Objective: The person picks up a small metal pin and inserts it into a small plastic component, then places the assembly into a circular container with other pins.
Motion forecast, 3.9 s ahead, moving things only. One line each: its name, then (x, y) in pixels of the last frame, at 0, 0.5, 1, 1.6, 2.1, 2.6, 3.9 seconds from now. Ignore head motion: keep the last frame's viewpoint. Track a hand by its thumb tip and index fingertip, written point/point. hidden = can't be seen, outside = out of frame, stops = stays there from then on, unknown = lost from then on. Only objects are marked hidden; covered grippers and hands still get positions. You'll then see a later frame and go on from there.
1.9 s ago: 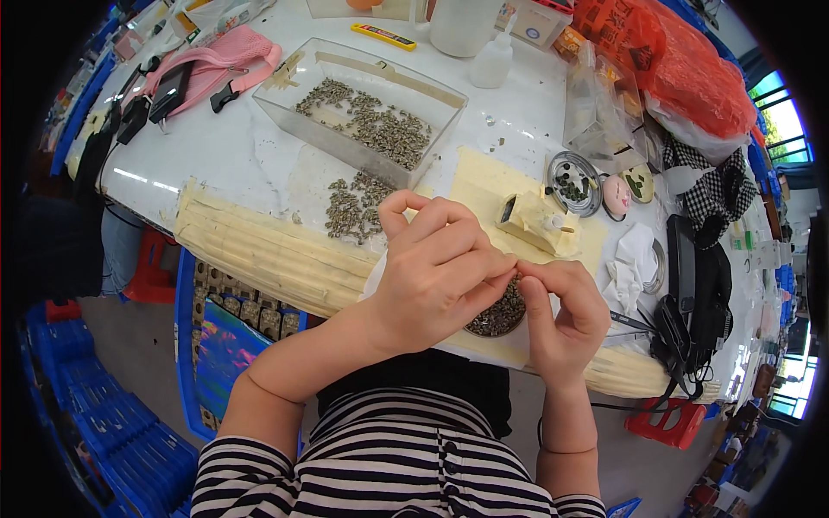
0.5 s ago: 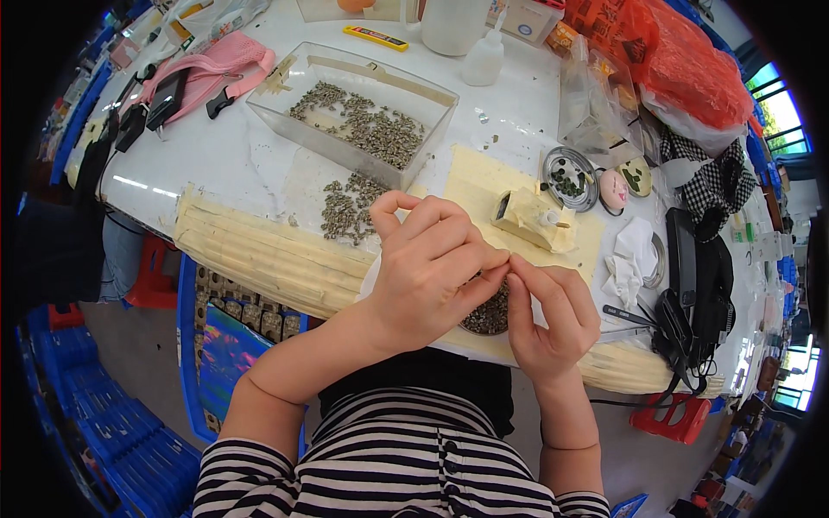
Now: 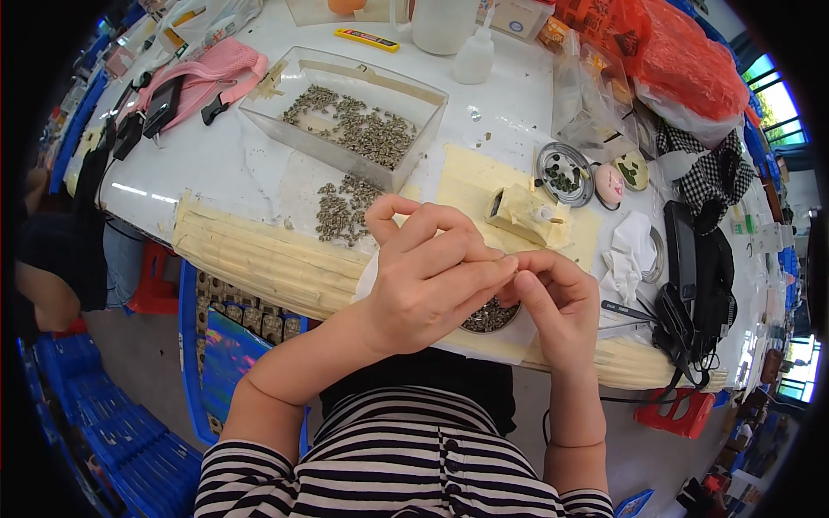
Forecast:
small metal component: (516, 264) (503, 260) (506, 261) (519, 270) (507, 267) (499, 259) (505, 261)
left hand: (494, 280)/(503, 267) (486, 270)/(493, 259) (489, 269)/(492, 259) (492, 290)/(509, 273) (486, 272)/(497, 261) (481, 265)/(488, 258) (483, 273)/(492, 263)

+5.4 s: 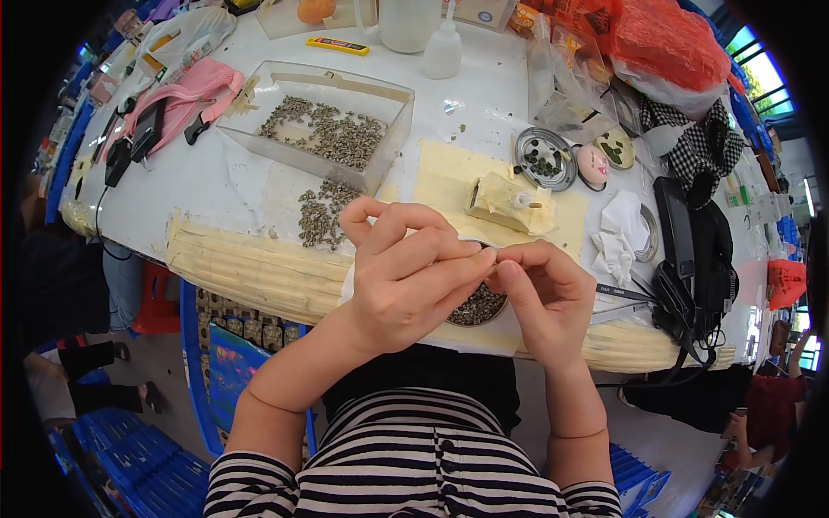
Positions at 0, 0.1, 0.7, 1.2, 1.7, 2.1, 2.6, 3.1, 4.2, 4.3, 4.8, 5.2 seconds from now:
small metal component: (496, 259) (498, 261) (487, 256) (481, 253) (489, 254) (500, 264) (483, 252) (482, 248) (479, 254) (475, 255) (465, 252) (448, 254)
left hand: (473, 273)/(488, 258) (474, 279)/(489, 258) (468, 264)/(474, 254) (471, 261)/(473, 251) (467, 264)/(480, 251) (470, 277)/(491, 261) (470, 263)/(472, 250) (464, 259)/(470, 248) (465, 262)/(471, 252) (464, 261)/(470, 250) (451, 255)/(460, 248) (438, 254)/(448, 245)
right hand: (496, 268)/(493, 256) (498, 268)/(495, 257) (485, 266)/(494, 255) (489, 264)/(489, 246) (487, 269)/(491, 248) (499, 275)/(493, 259) (478, 267)/(488, 254) (485, 262)/(490, 242) (481, 266)/(490, 253) (479, 268)/(487, 252) (475, 264)/(484, 252) (461, 267)/(465, 258)

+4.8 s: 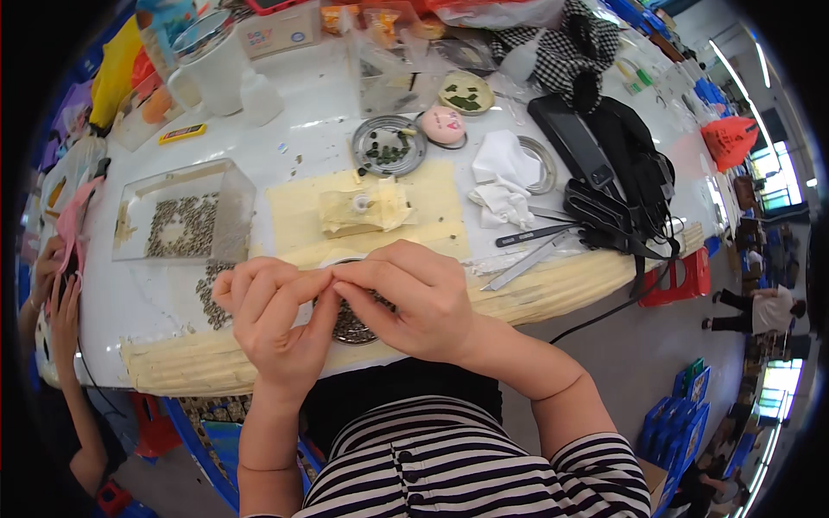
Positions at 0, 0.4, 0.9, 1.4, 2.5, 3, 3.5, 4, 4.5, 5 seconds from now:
small metal component: (333, 278) (320, 286) (322, 284) (342, 276) (344, 276) (354, 267) (357, 270) (354, 298) (259, 299) hidden
left hand: (329, 284)/(326, 277) (316, 289)/(315, 279) (328, 288)/(324, 278) (336, 286)/(331, 277) (341, 285)/(334, 276) (349, 282)/(337, 275) (346, 284)/(339, 272) (354, 312)/(346, 302) (260, 313)/(250, 304) (257, 314)/(249, 307)
right hand: (345, 285)/(344, 272) (333, 294)/(337, 283) (339, 296)/(338, 279) (348, 286)/(351, 270) (355, 286)/(349, 271) (364, 273)/(354, 257) (365, 276)/(356, 263) (372, 264)/(366, 253) outside outside

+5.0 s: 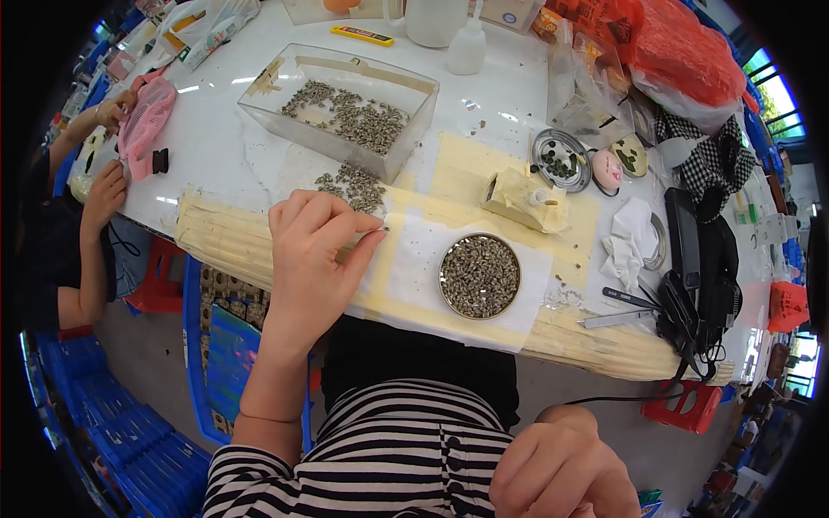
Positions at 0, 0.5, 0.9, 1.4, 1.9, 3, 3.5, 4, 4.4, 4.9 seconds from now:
small metal component: hidden hidden hidden (368, 195) (467, 259) (502, 285) (507, 289) (504, 290) (502, 287) (501, 264)
left hand: (369, 236)/(367, 226) (365, 212)/(363, 201) (366, 212)/(362, 206) (359, 202)/(358, 194) (449, 260)/(460, 245) (484, 297)/(494, 268) (491, 297)/(509, 275) (485, 299)/(502, 278) (485, 295)/(497, 275) (483, 272)/(494, 253)
right hand: outside outside outside (548, 511)/(523, 485) (493, 320)/(499, 301) (503, 286)/(505, 280) unknown

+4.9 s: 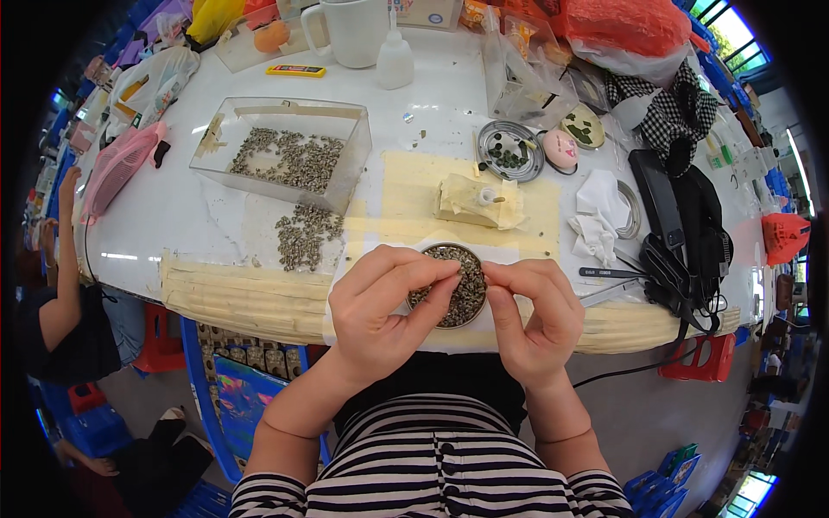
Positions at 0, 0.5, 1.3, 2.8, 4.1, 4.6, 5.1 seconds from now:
thin pin with wooden handle: (497, 199) (497, 199) (497, 199) (516, 239) (508, 247) stops
right hand: (482, 286)/(484, 265) (470, 284)/(464, 260) (500, 253)/(507, 230) (530, 238)/(525, 228) (504, 240)/(516, 241) (499, 238)/(515, 241) (509, 234)/(521, 239)

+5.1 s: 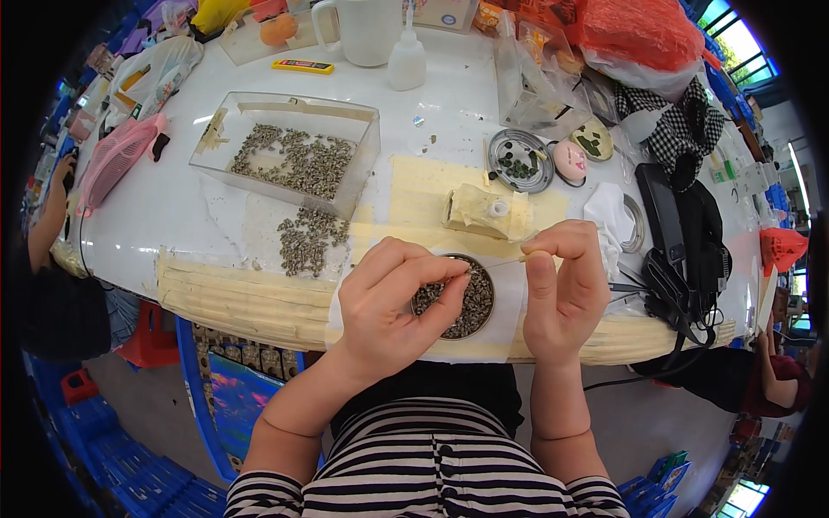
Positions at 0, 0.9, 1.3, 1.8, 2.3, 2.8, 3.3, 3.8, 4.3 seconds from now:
small metal component: (469, 272) (468, 276) (465, 272) (470, 277) (469, 281) (479, 293) (477, 294) (481, 305) (464, 270)
thin pin with wooden handle: (521, 259) (513, 210) stops
left hand: (455, 281)/(454, 267) (456, 284)/(458, 268) (450, 281)/(451, 266) (455, 286)/(456, 269) (453, 289)/(455, 274) (460, 302)/(470, 286) (465, 304)/(471, 284) (465, 316)/(476, 297) (450, 279)/(456, 263)
right hand: (520, 249)/(531, 253) (468, 281)/(472, 275) (465, 286)/(473, 266) (468, 290)/(477, 274) (465, 289)/(470, 266) (479, 290)/(472, 290) (475, 287)/(475, 285) (479, 301)/(464, 301) (460, 297)/(467, 274)

